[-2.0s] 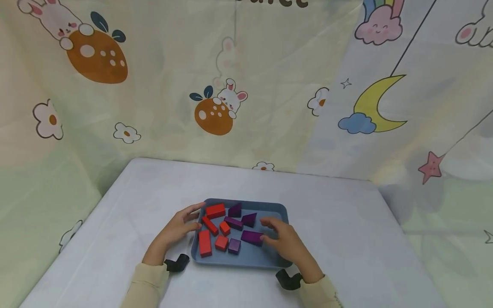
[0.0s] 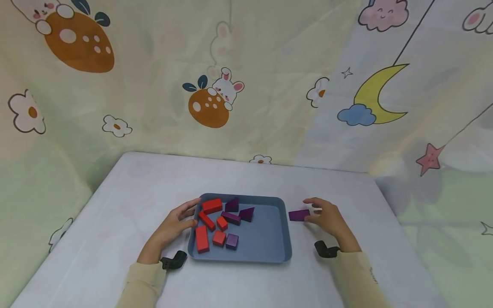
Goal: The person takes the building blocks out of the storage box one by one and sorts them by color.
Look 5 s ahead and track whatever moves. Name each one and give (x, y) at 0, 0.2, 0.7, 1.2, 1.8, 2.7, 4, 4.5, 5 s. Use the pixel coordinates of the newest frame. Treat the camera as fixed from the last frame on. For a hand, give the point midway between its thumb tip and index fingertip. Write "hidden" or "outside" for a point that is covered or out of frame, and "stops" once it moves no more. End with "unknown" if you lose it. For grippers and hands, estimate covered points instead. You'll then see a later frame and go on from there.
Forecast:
purple wedge block: (247, 214) (247, 214) (247, 214) (247, 214) (263, 208) (318, 206) hidden (319, 214) (319, 214)
right hand: (306, 212) (300, 205) (264, 207) (251, 215) (267, 209) (326, 205) (309, 209) (265, 225) (235, 239)

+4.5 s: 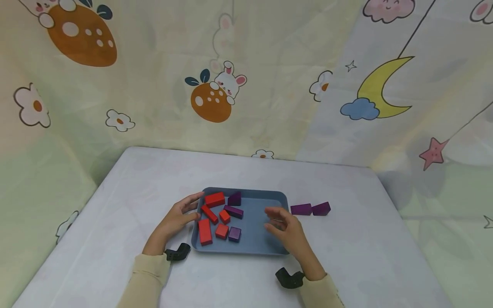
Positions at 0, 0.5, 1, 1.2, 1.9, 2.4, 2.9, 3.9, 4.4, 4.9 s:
purple cube: (234, 234) (234, 234) (235, 234) (238, 231) (287, 211) (324, 199) (339, 203) (335, 209) stops
right hand: (267, 219) (237, 233) (234, 237) (238, 234) (290, 214) (328, 198) (344, 202) (337, 195) (302, 189) (265, 197)

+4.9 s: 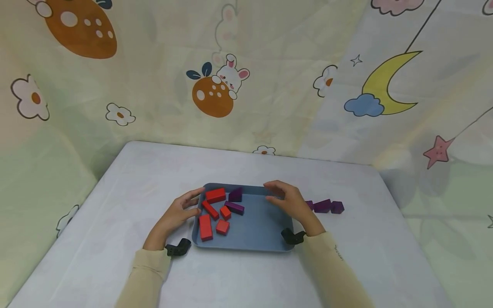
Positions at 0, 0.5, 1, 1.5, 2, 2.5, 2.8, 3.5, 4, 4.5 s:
thin purple bar block: (234, 208) (234, 208) (236, 206) (271, 198) (328, 196) (354, 200) (357, 204) (353, 207) stops
right hand: (267, 194) (242, 208) (242, 209) (279, 200) (337, 197) (363, 202) (365, 206) (364, 205) (341, 190) (298, 183)

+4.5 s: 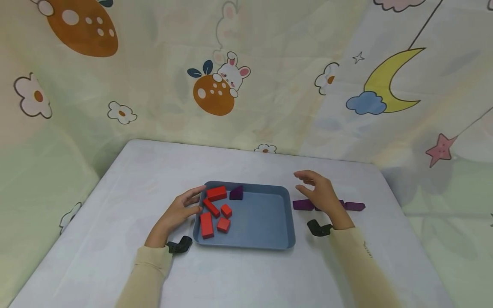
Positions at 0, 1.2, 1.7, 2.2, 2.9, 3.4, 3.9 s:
wide purple wedge block: (236, 193) (236, 193) (236, 194) (252, 190) (313, 187) (352, 193) (374, 199)
right hand: (299, 181) (246, 192) (241, 195) (258, 189) (321, 184) (360, 190) (385, 196)

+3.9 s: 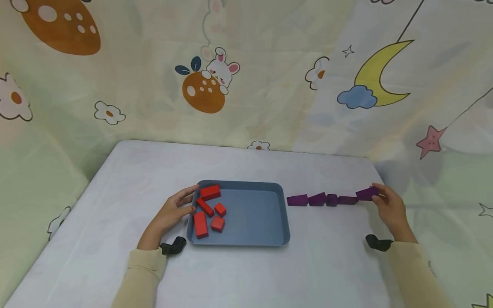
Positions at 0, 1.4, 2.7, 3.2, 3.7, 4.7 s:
red cube: (217, 224) (217, 224) (217, 224) (217, 224) (217, 223) (266, 211)
right hand: (377, 190) (360, 185) (255, 208) (223, 222) (218, 226) (269, 214)

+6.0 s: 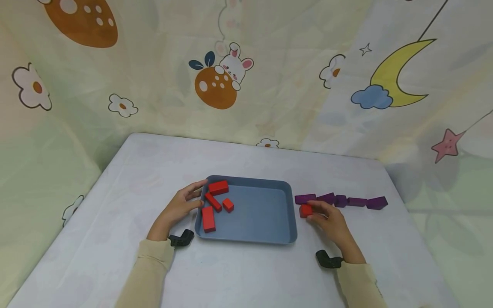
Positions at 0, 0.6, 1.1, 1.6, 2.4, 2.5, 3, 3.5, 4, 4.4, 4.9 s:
small red block: (228, 204) (228, 204) (228, 204) (228, 204) (235, 203) (238, 202) (272, 200) (311, 202) (320, 210) (319, 212) (318, 213)
right hand: (310, 212) (296, 197) (262, 195) (236, 199) (235, 204) (239, 203) (273, 202) (313, 204) (322, 210) (322, 212) (327, 207)

